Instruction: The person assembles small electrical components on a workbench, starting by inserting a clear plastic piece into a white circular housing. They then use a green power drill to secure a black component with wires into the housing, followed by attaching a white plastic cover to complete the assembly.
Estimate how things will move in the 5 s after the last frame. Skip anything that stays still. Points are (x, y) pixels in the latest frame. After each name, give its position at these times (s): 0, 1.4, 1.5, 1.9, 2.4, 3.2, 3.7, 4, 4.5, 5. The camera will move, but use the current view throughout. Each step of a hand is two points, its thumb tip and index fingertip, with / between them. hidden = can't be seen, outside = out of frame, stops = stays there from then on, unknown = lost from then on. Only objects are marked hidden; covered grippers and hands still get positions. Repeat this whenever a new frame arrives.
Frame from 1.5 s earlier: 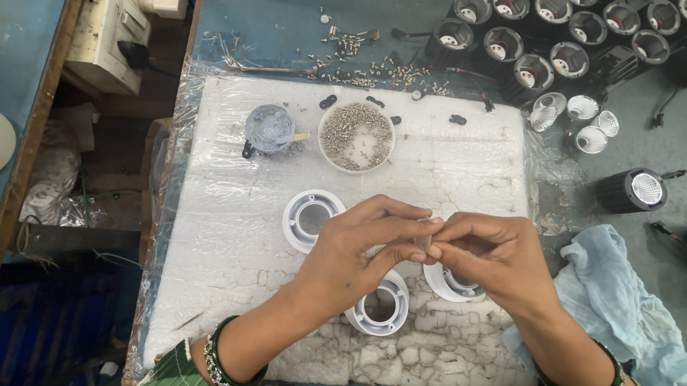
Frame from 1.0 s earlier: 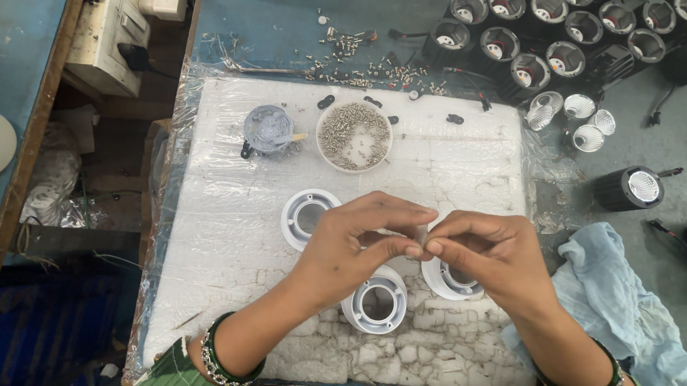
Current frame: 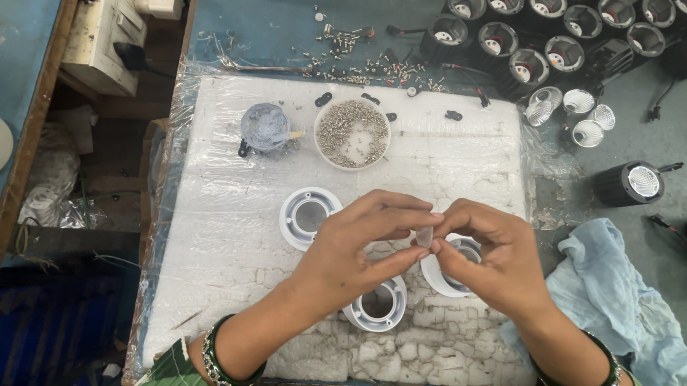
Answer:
right hand: (437, 250)/(434, 241) (438, 252)/(462, 206) (437, 251)/(462, 205) (434, 254)/(459, 213) (439, 255)/(455, 224) (439, 255)/(438, 250) (436, 255)/(443, 254) (434, 257)/(438, 255) (433, 246)/(434, 241) (434, 247)/(431, 242)

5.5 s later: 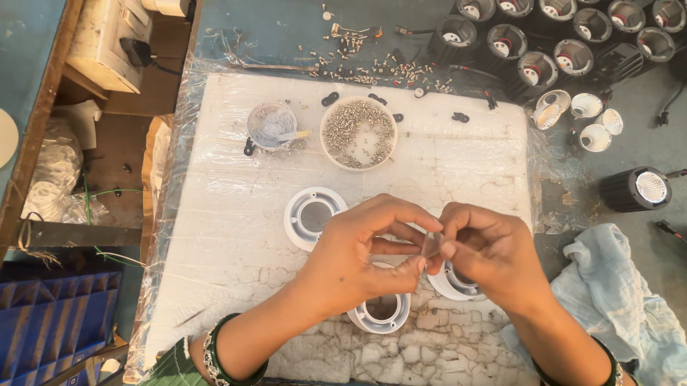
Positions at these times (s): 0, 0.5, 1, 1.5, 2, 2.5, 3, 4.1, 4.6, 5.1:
clear round plastic lens: (429, 244) (413, 231) (403, 210) (416, 228) (421, 233) (420, 237) stops
left hand: (422, 267)/(434, 227) (407, 252)/(416, 215) (389, 215)/(392, 196) (410, 245)/(416, 200) (422, 254)/(434, 211) (423, 258)/(436, 217) stops
right hand: (443, 247)/(446, 247) (483, 233)/(469, 243) (451, 231)/(448, 208) (439, 244)/(433, 208) (439, 252)/(433, 243) (438, 249)/(432, 245) (436, 248)/(432, 245) (433, 250)/(429, 248) (434, 249)/(430, 245) (434, 245)/(429, 240)

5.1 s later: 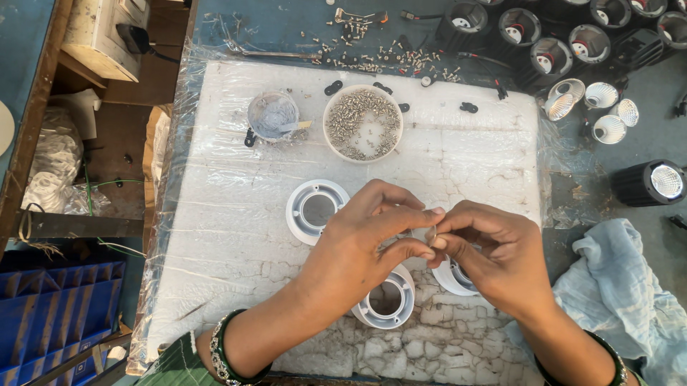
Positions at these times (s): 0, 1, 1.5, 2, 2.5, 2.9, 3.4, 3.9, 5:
clear round plastic lens: (428, 235) (429, 225) (430, 227) (433, 235) (434, 245) (433, 253) (436, 252) (426, 251) (409, 246)
thin transparent protective film: hidden hidden hidden hidden hidden (443, 255) (446, 254) (441, 252) (529, 234)
left hand: (426, 253)/(438, 214) (430, 247)/(444, 201) (431, 249)/(447, 205) (430, 261)/(449, 216) (433, 266)/(450, 225) (429, 273)/(441, 235) (426, 277)/(441, 232) (420, 268)/(434, 227) (398, 246)/(419, 211)
right hand: (439, 240)/(434, 236) (449, 241)/(442, 232) (449, 244)/(443, 234) (448, 250)/(447, 247) (448, 254)/(447, 254) (454, 261)/(455, 261) (459, 266)/(454, 263) (466, 267)/(460, 265) (554, 233)/(536, 237)

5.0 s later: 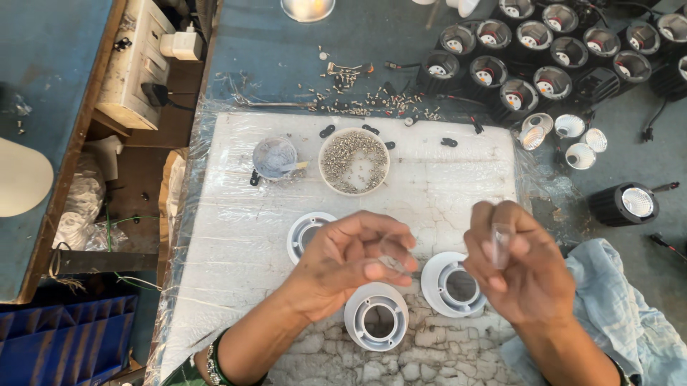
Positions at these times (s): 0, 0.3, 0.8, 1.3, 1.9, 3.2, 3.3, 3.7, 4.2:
clear round plastic lens: (392, 263) (407, 259) (410, 259) (406, 258) (407, 264) stops
thin transparent protective film: (500, 246) (440, 248) (422, 259) (422, 254) (436, 259) (435, 259) (433, 263) (418, 265) (469, 237)
left hand: (380, 263)/(400, 230) (403, 277)/(419, 236) (411, 284)/(424, 241) (413, 287)/(417, 232) (413, 284)/(420, 240) (413, 286)/(422, 243) (414, 286)/(422, 242) (413, 289)/(422, 244) (404, 282)/(417, 236)
right hand: (521, 243)/(507, 248) (456, 257)/(461, 244) (431, 272)/(431, 255) (433, 267)/(438, 254) (455, 261)/(448, 256) (458, 261)/(447, 254) (445, 270)/(440, 259) (431, 277)/(426, 264) (489, 240)/(478, 239)

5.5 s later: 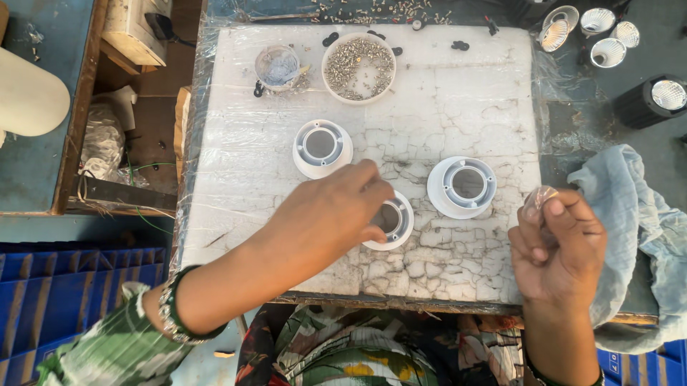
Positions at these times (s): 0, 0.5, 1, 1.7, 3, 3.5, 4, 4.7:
thin transparent protective film: (539, 204) (532, 209) (530, 205) (419, 265) hidden hidden hidden hidden
left hand: (379, 243)/(379, 202) (390, 237)/(381, 201) (390, 234)/(382, 198) (403, 273)/(405, 251) (374, 274)/(377, 253) (150, 186)/(143, 181) (217, 189)/(214, 185) (93, 222)/(93, 216)
right hand: (557, 207)/(549, 209) (547, 214)/(538, 214) (542, 211)/(535, 212) (429, 268)/(425, 264) (422, 257)/(380, 248) (456, 163)/(456, 155) (452, 103)/(460, 87) (405, 135)/(404, 105)

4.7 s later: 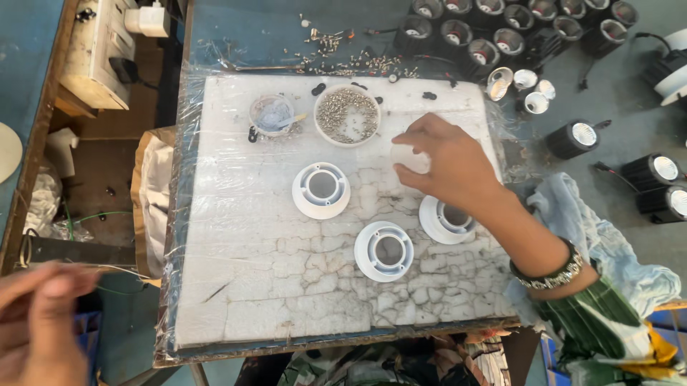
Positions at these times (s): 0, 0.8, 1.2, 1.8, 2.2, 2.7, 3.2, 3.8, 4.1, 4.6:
clear round plastic lens: (412, 162) (401, 193) (401, 213) (406, 219) stops
left hand: (75, 279)/(73, 272) (401, 205)/(412, 160) (400, 207)/(415, 164) (404, 210)/(420, 167) (404, 208)/(420, 169) (406, 209)/(421, 165) (401, 208)/(420, 165) (397, 205)/(418, 165) (398, 205)/(420, 166) (403, 206)/(416, 164)
right hand: (402, 170)/(398, 144) (420, 193)/(411, 188) (420, 206)/(411, 202) (420, 205)/(409, 203) (419, 206)/(408, 200) (421, 204)/(412, 201) stops

